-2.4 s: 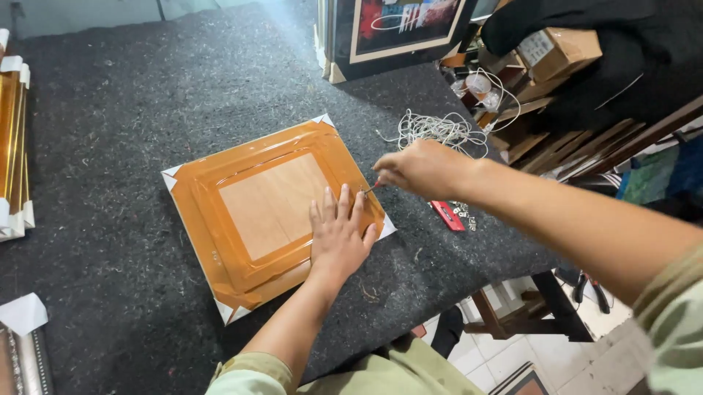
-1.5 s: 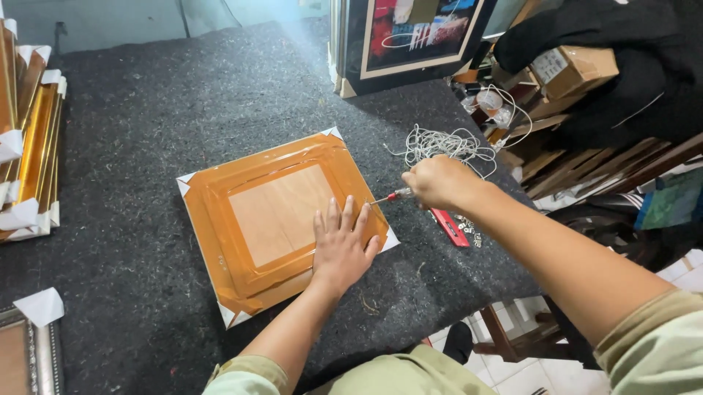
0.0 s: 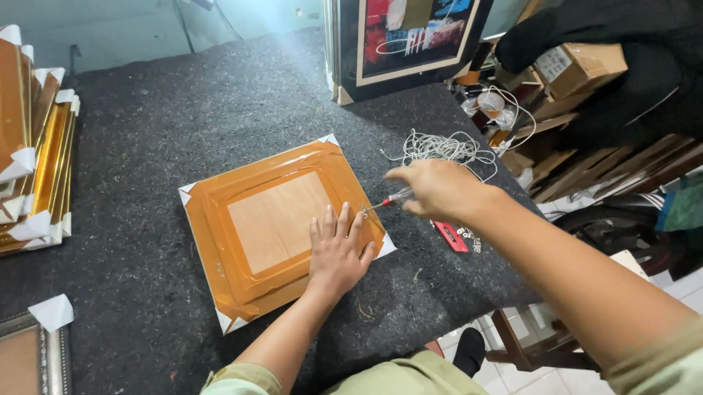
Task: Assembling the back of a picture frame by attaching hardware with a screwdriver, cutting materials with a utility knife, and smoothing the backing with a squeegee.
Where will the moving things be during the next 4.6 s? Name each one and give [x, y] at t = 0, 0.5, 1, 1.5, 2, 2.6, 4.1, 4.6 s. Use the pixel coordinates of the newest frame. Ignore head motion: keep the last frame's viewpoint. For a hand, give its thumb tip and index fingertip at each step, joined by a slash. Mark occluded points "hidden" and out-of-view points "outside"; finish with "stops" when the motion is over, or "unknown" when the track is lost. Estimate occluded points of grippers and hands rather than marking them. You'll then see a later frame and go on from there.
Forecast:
right hand: [409, 208]/[395, 179] [380, 179]/[396, 186] [370, 194]/[373, 200] [400, 198]/[388, 207] [390, 204]/[395, 183] [368, 189]/[398, 198] [402, 205]/[387, 207] [382, 202]/[418, 203]

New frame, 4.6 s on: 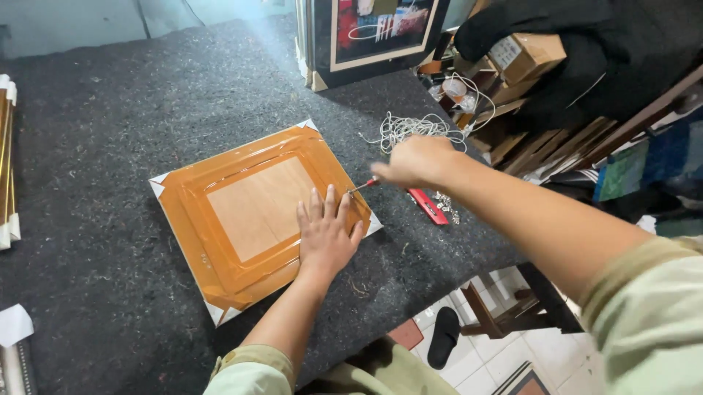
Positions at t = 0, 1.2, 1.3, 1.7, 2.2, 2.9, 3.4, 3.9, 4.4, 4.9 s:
red-collared screwdriver: [372, 181] [391, 206] [385, 194] [375, 195] stops
small metal frame hanger: hidden hidden hidden hidden hidden hidden hidden [474, 186] [457, 197] [453, 192]
left hand: [361, 224]/[346, 197] [365, 219]/[355, 191] [366, 220]/[355, 191] [373, 221]/[359, 198] [376, 215]/[362, 193] [394, 211]/[367, 187] [437, 203]/[431, 196] [473, 181]/[474, 190] [456, 199]/[458, 202] [453, 190]/[451, 197]
right hand: [371, 175]/[404, 176] [410, 225]/[409, 207] [404, 220]/[399, 194] [398, 226]/[386, 201] [411, 220]/[401, 195] [445, 194]/[443, 188] [464, 187]/[458, 187] [479, 188]/[471, 186] [457, 195]/[451, 188] [468, 192]/[466, 192]

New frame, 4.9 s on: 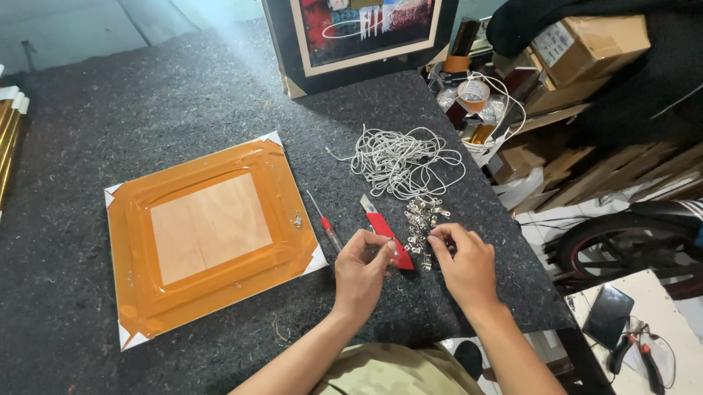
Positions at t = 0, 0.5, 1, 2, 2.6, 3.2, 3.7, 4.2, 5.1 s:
small metal frame hanger: [393, 245] [412, 243] [409, 246] [413, 242] [412, 244] [390, 238] [390, 238] [391, 240] [404, 242]
left hand: [394, 242]/[389, 250] [406, 251]/[402, 246] [407, 247]/[406, 246] [409, 252]/[407, 248] [408, 247]/[406, 253] [385, 240]/[384, 245] [387, 242]/[386, 244] [387, 242]/[385, 245] [399, 243]/[397, 246]
right hand: [433, 240]/[433, 240] [418, 246]/[424, 222] [411, 259]/[418, 230] [415, 248]/[425, 226] [415, 249]/[430, 237] [444, 240]/[442, 234] [431, 244]/[433, 240] [430, 237]/[434, 237] [409, 247]/[412, 237]

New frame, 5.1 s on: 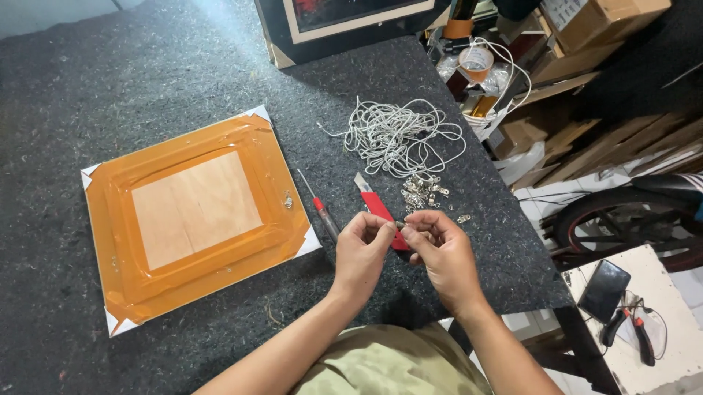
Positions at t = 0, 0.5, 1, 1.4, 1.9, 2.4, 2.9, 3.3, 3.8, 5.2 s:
small metal frame hanger: [399, 225] [403, 229] [398, 228] [398, 228] [400, 229] [403, 230] [402, 229] [405, 231] [408, 232] [410, 235]
left hand: [393, 226]/[392, 228] [398, 231]/[397, 232] [391, 231]/[390, 234] [394, 231]/[392, 235] [395, 231]/[394, 235] [396, 231]/[397, 235] [398, 231]/[398, 235] [401, 232]/[401, 236] [404, 234]/[402, 240] [412, 237]/[408, 245]
right hand: [404, 230]/[408, 219] [408, 231]/[407, 223] [402, 236]/[408, 226] [401, 237]/[403, 226] [405, 235]/[405, 222] [408, 237]/[410, 229] [404, 238]/[407, 225] [404, 240]/[408, 225] [410, 239]/[412, 227] [415, 240]/[414, 230]

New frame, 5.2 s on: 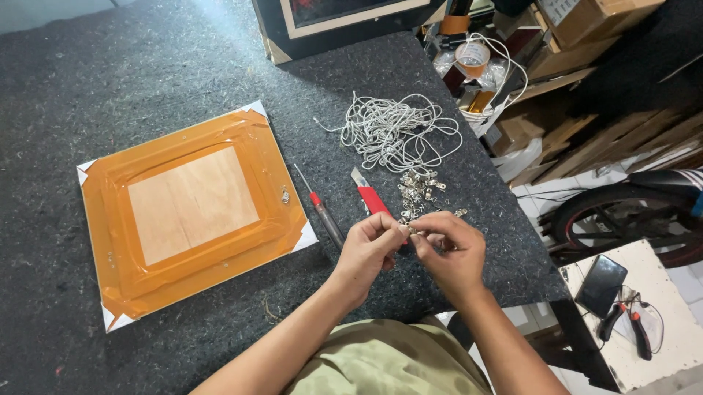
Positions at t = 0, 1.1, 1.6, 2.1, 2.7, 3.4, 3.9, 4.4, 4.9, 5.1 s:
small metal frame hanger: [406, 228] [409, 227] [409, 227] [414, 230] [415, 229] [420, 232] [421, 233] [424, 230] stops
right hand: [411, 233]/[410, 223] [414, 233]/[419, 229] [413, 232]/[416, 224] [410, 237]/[412, 226] [411, 239]/[417, 225] [421, 241]/[424, 224] stops

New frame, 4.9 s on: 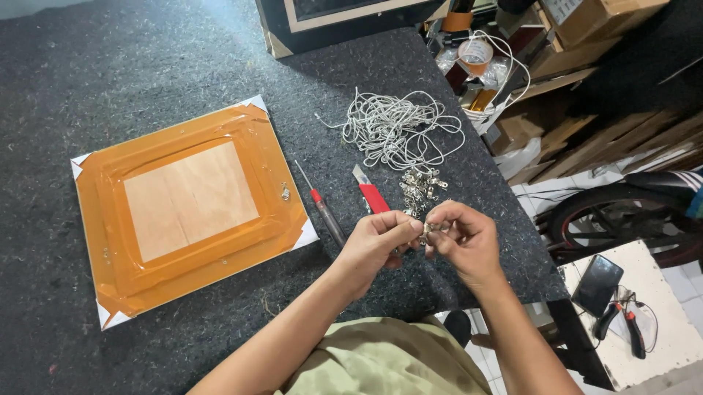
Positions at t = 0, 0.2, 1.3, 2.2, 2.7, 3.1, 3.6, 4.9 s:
small metal frame hanger: [427, 228] [424, 227] [428, 228] [393, 211] [394, 205] [399, 205] [409, 213] [416, 214]
left hand: [420, 226]/[420, 234] [420, 225]/[418, 235] [425, 225]/[422, 236] [389, 211]/[389, 219] [389, 206]/[392, 213] [397, 206]/[397, 212] [403, 213]/[403, 218] [411, 216]/[409, 221]
right hand: [424, 232]/[430, 224] [422, 234]/[428, 225] [424, 234]/[435, 215] [422, 211]/[419, 206] [425, 204]/[427, 197] [425, 206]/[424, 193] [417, 212]/[418, 204] [424, 213]/[426, 207]

